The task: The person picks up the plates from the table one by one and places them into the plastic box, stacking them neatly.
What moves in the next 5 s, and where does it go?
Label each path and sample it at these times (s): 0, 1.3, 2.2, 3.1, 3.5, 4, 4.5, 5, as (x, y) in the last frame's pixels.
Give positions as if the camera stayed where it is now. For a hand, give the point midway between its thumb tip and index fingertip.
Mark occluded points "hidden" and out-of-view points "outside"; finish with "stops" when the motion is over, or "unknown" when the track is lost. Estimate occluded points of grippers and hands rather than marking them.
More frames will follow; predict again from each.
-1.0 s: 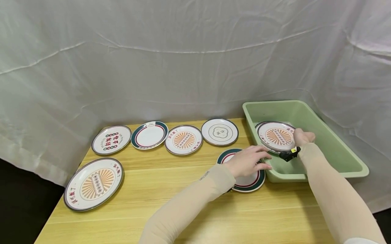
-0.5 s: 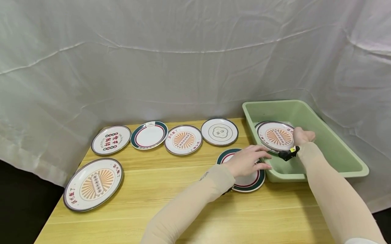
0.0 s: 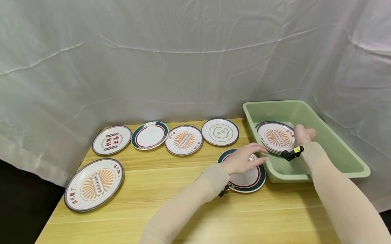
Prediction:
white plate with teal and red rim: (242, 171) (242, 171) (240, 170) (233, 170) (220, 171) (210, 174) (204, 175) (204, 175)
left hand: (267, 155) (218, 149) (229, 158) (221, 161) (208, 163) (198, 166) (194, 167) (194, 168)
right hand: (302, 128) (252, 136) (249, 152) (240, 153) (232, 153) (228, 152) (231, 151) (232, 151)

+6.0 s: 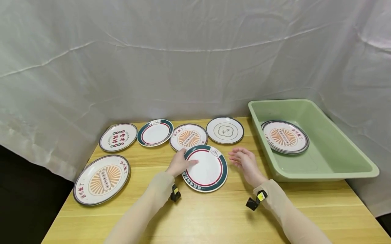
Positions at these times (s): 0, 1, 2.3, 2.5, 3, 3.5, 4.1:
white plate with teal and red rim: (205, 168) (203, 164) (214, 147) (216, 148) (218, 150) stops
left hand: (194, 155) (190, 147) (195, 139) (196, 140) (198, 143) (201, 143) (197, 140)
right hand: (235, 152) (235, 152) (234, 139) (232, 140) (232, 147) stops

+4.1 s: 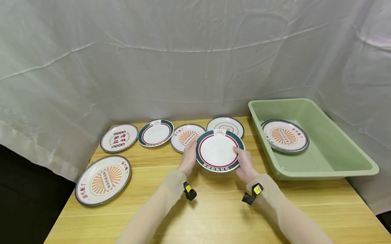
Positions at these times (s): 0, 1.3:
white plate with teal and red rim: (220, 150) (245, 130)
left hand: (198, 140) (221, 135)
right hand: (234, 146) (264, 128)

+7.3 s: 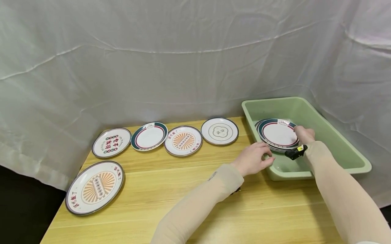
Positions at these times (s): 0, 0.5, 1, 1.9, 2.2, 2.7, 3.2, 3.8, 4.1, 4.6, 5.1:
left hand: (274, 158) (273, 158) (273, 156) (208, 130) (192, 131) (176, 137) (151, 143) (115, 156) (103, 166) (100, 172) (104, 171)

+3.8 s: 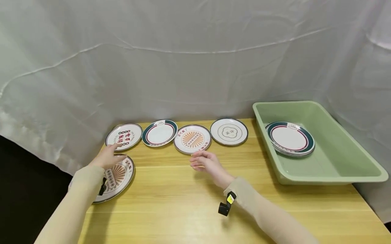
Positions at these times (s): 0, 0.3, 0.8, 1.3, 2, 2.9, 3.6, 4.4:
white plate with orange sunburst: (109, 179) (109, 179) (108, 178) (112, 178) (136, 178) (167, 174) (167, 174) (172, 175)
left hand: (126, 150) (115, 158) (112, 164) (115, 164) (133, 164) (155, 163) (157, 168) (162, 166)
right hand: (194, 158) (190, 160) (189, 161) (191, 161) (195, 161) (207, 158) stops

